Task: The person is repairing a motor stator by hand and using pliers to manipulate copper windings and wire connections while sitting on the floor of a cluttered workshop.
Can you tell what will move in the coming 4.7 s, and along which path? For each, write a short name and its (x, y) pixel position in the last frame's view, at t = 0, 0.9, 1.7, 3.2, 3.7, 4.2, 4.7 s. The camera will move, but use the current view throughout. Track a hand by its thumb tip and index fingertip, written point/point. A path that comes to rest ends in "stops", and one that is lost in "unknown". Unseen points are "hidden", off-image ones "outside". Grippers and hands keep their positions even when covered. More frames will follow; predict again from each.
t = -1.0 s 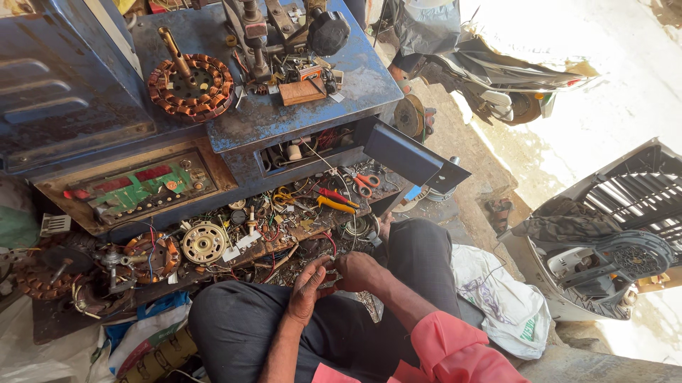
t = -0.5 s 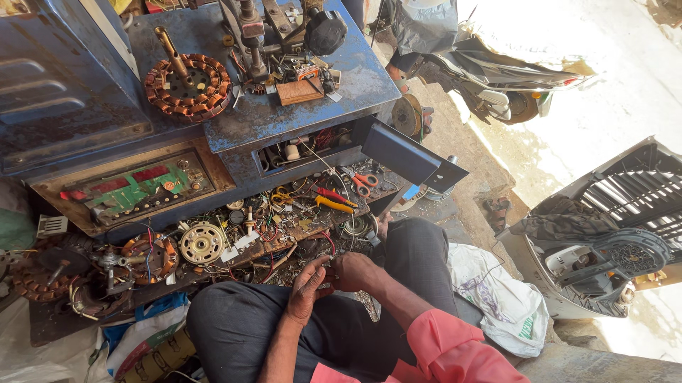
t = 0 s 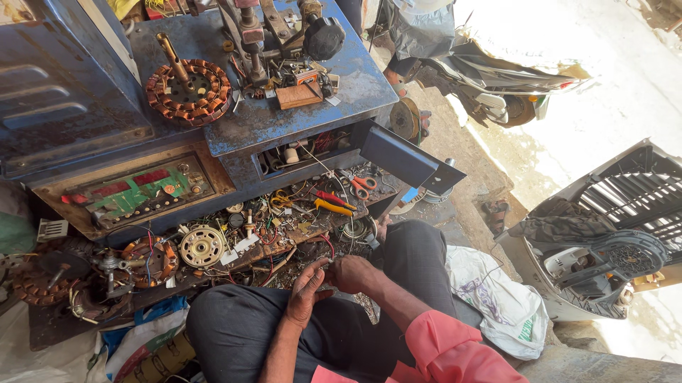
small dark metal motor part: (329, 277) (329, 274) (346, 271) (341, 271) stops
left hand: (320, 271)/(328, 260) (320, 268)/(328, 261) (329, 271)/(331, 262) (330, 270)/(331, 261) (331, 271)/(331, 261) (336, 278)/(338, 264) (336, 278)/(337, 263)
right hand: (331, 281)/(333, 279) (324, 296)/(339, 271) (347, 286)/(360, 272) (341, 287)/(353, 271) (340, 289)/(351, 271) (338, 281)/(346, 269) (338, 285)/(351, 270)

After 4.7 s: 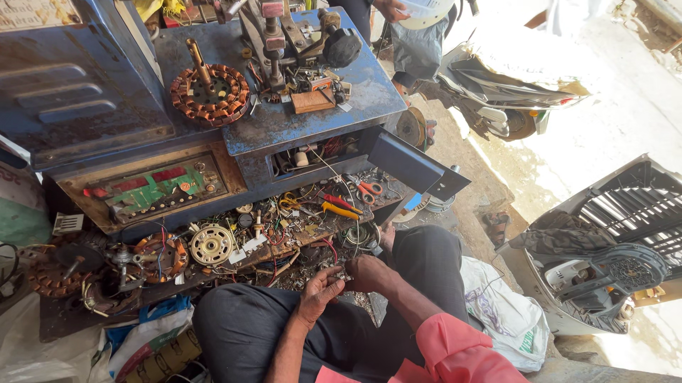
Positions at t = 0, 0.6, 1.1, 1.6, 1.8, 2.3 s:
small dark metal motor part: (342, 273) (343, 275) (343, 275) (346, 272) (346, 275) (370, 279)
left hand: (341, 283)/(342, 269) (342, 283)/(342, 269) (340, 280)/(340, 267) (332, 278)/(328, 263) (324, 280)/(325, 265) outside/(260, 347)
right hand: (343, 290)/(356, 276) (344, 291)/(356, 277) (346, 291)/(357, 277) (350, 286)/(358, 273) (351, 284)/(359, 272) (364, 286)/(367, 272)

